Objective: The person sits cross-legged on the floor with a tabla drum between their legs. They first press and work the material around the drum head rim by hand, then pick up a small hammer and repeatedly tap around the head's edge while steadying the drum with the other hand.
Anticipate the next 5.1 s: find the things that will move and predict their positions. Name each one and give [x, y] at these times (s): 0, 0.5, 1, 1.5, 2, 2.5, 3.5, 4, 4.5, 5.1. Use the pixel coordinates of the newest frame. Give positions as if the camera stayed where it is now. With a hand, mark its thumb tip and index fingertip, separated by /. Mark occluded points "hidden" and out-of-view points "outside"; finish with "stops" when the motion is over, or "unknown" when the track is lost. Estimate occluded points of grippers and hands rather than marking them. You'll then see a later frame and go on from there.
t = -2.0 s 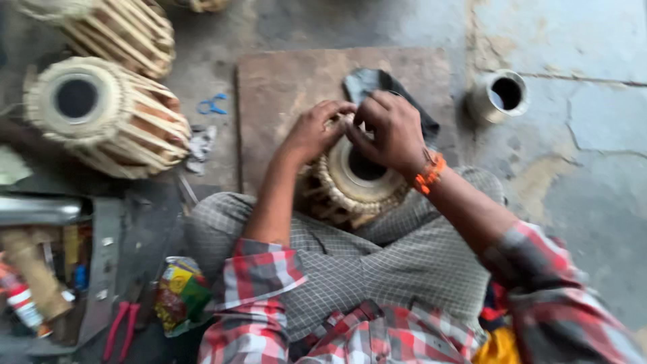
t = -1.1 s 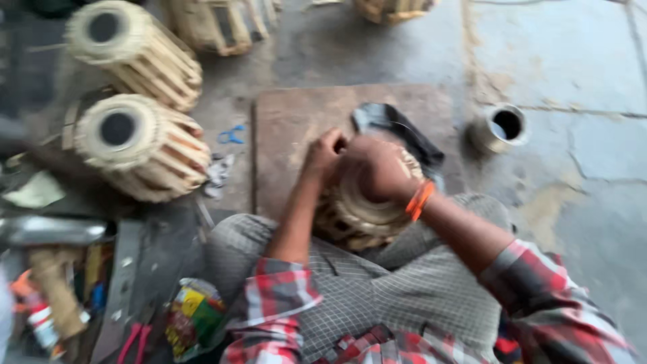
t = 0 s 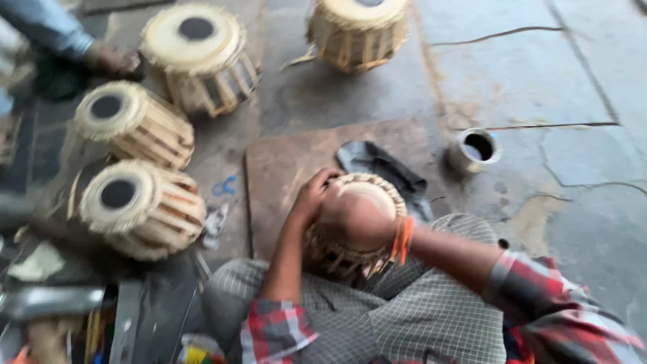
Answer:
left hand: [339, 184]/[340, 174] [336, 187]/[337, 170] [332, 187]/[321, 180] [332, 182]/[325, 173] [336, 185]/[333, 176] [339, 190]/[334, 175] [335, 187]/[319, 189] [339, 188]/[324, 192] [336, 185]/[322, 188] [358, 199]/[353, 185]
right hand: [346, 211]/[335, 199] [341, 232]/[330, 219] [336, 239]/[323, 225] [337, 231]/[327, 213] [331, 247]/[328, 235] [333, 225]/[332, 214] [333, 210]/[331, 200] [349, 193]/[350, 185] [348, 208]/[344, 197] [372, 166]/[368, 154]

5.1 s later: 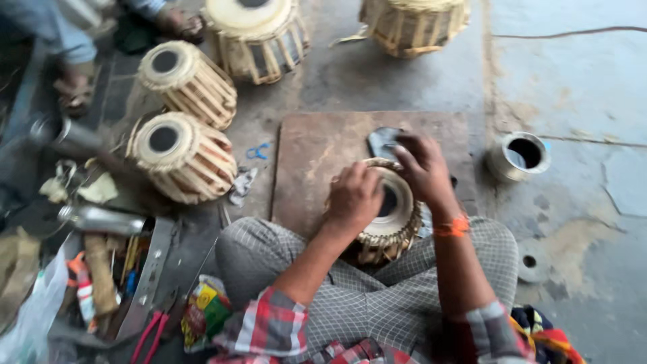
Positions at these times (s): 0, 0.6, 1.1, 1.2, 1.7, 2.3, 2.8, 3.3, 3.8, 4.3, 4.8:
small tabla drum with braided rim: [382, 210] [369, 203] [370, 212] [369, 209] [369, 213] [368, 211] [364, 205] [368, 213] [362, 204] [364, 211] [368, 214]
thin pale stick: hidden hidden hidden hidden [339, 154] [355, 175] [368, 192] [331, 150] [370, 197] [357, 178] [345, 158]
left hand: [377, 183]/[374, 169] [399, 178]/[396, 175] [385, 176]/[382, 178] [388, 182]/[387, 183] [395, 183]/[385, 182] [397, 209]/[387, 204] [392, 201]/[386, 198] [383, 179]/[378, 176] [387, 197]/[383, 192] [377, 180]/[373, 177] [387, 186]/[379, 186]
right hand: [397, 153]/[396, 141] [393, 178]/[390, 163] [392, 176]/[389, 163] [393, 176]/[388, 161] [389, 174]/[385, 161] [382, 168]/[382, 160] [384, 168]/[383, 160] [391, 174]/[387, 167] [389, 173]/[384, 166] stops

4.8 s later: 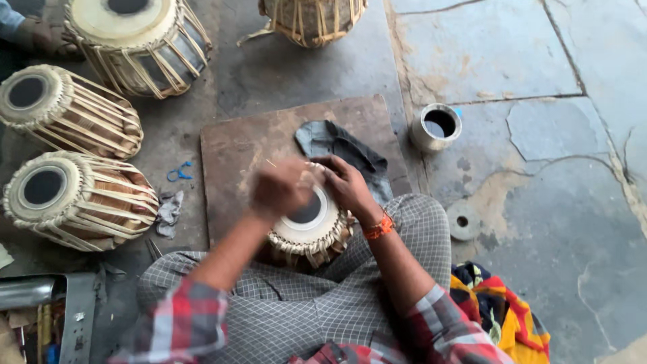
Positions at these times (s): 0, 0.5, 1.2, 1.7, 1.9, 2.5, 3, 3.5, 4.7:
small tabla drum with braided rim: [308, 214] [300, 204] [305, 214] [304, 205] [308, 212] [316, 212] [317, 213] [313, 207] [317, 205]
thin pale stick: [272, 164] [307, 198] [288, 171] hidden hidden hidden hidden hidden hidden
left hand: [321, 183]/[313, 185] [319, 189]/[318, 188] [317, 180]/[314, 177] [322, 182]/[321, 180] [315, 162]/[315, 154] [302, 152]/[315, 155] [299, 147]/[313, 155] [293, 154]/[293, 159] [302, 155]/[308, 147]
right hand: [320, 170]/[312, 161] [325, 175]/[323, 164] [321, 170]/[313, 162] [325, 169]/[316, 162] [328, 183]/[329, 159] [299, 197]/[297, 188] [295, 193]/[292, 177] [287, 232]/[282, 218] [280, 224]/[283, 210]

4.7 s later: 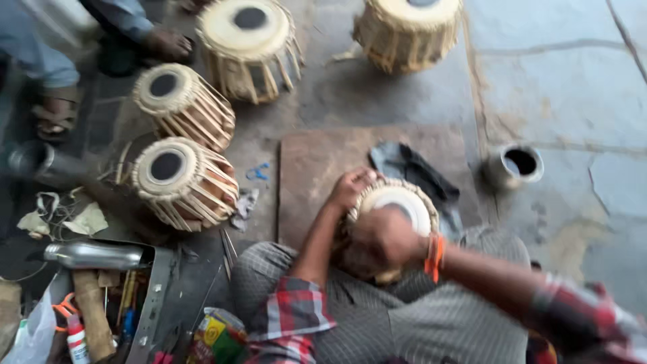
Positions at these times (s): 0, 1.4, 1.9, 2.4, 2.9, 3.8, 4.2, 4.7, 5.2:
small tabla drum with braided rim: [389, 224] [382, 230] [384, 222] [376, 230] [374, 230] [381, 226] [376, 230] [376, 226] [375, 234]
left hand: [377, 173]/[383, 167] [371, 183]/[379, 173] [364, 170]/[364, 177] [354, 164]/[345, 175] [359, 175]/[357, 182] [368, 185]/[365, 173] [367, 182]/[363, 176] stops
right hand: [356, 236]/[361, 223] [353, 224]/[358, 211] [355, 253]/[350, 239] [357, 226]/[349, 205] [360, 246]/[342, 222] [375, 204]/[375, 191] [356, 236]/[356, 219] [348, 247]/[353, 232] [360, 225]/[355, 207]

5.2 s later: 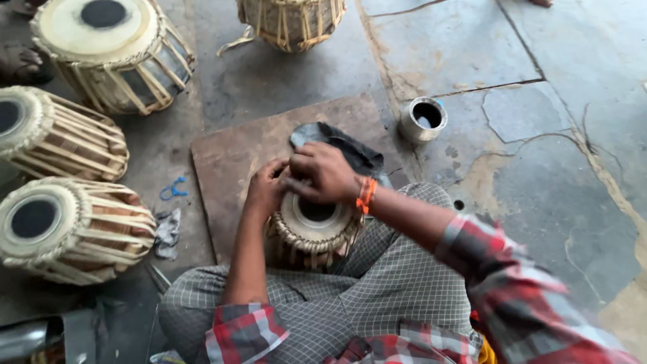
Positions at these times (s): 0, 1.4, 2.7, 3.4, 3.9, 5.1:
small tabla drum with braided rim: [315, 218] [316, 207] [315, 208] [317, 222] [301, 219] [305, 218]
left hand: [291, 168]/[294, 162] [286, 163]/[294, 163] [281, 160]/[289, 165] [307, 207]/[293, 186] [317, 199]/[322, 188] [330, 195]/[318, 205]
right hand: [297, 215]/[287, 198] [280, 238]/[278, 224] [281, 249]/[267, 234] [279, 190]/[264, 165] [307, 177]/[301, 176] [315, 182]/[306, 168]

